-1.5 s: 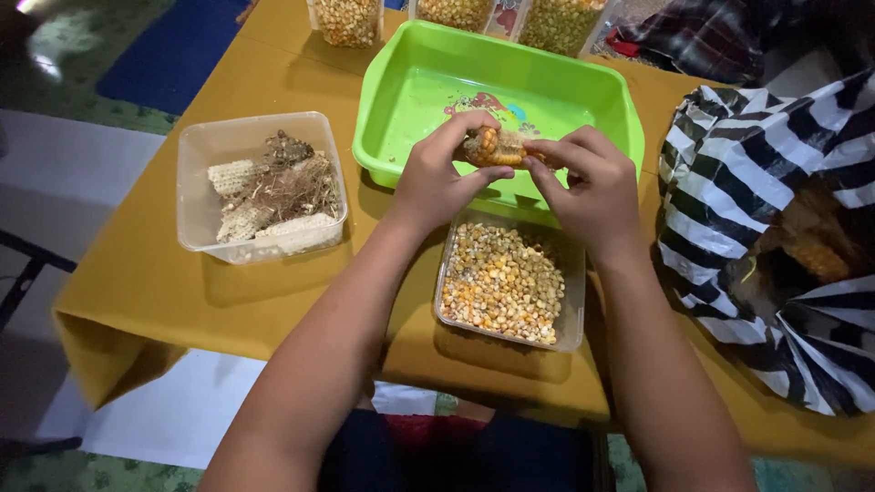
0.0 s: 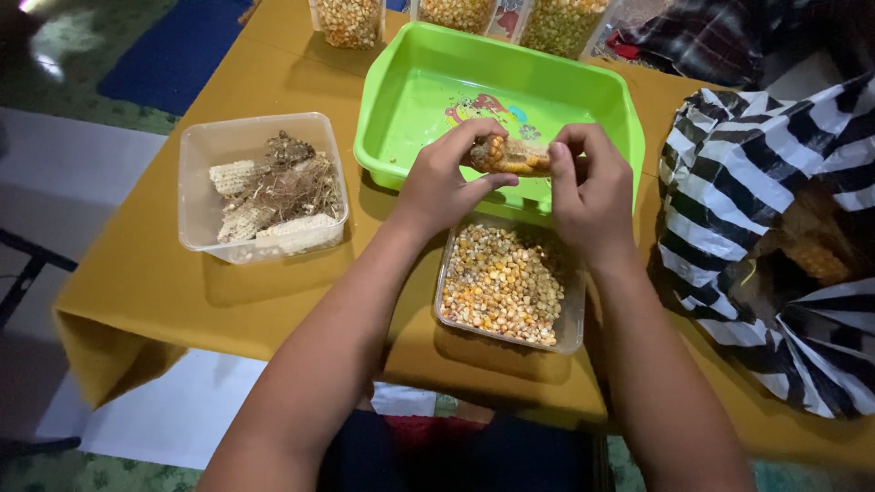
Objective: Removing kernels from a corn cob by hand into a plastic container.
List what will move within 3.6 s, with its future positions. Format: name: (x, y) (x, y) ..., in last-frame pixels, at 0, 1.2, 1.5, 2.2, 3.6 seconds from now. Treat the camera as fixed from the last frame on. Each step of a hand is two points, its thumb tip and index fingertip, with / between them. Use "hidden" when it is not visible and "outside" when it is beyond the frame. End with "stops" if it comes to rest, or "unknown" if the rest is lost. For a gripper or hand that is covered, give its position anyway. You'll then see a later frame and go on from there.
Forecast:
left hand: (514, 178)/(505, 131) (506, 167)/(488, 121) (507, 167)/(490, 122) (506, 163)/(489, 119) (510, 172)/(498, 128)
right hand: (561, 140)/(553, 146) (505, 250)/(490, 239) (513, 253)/(491, 249) (504, 261)/(487, 255) (529, 156)/(525, 149)

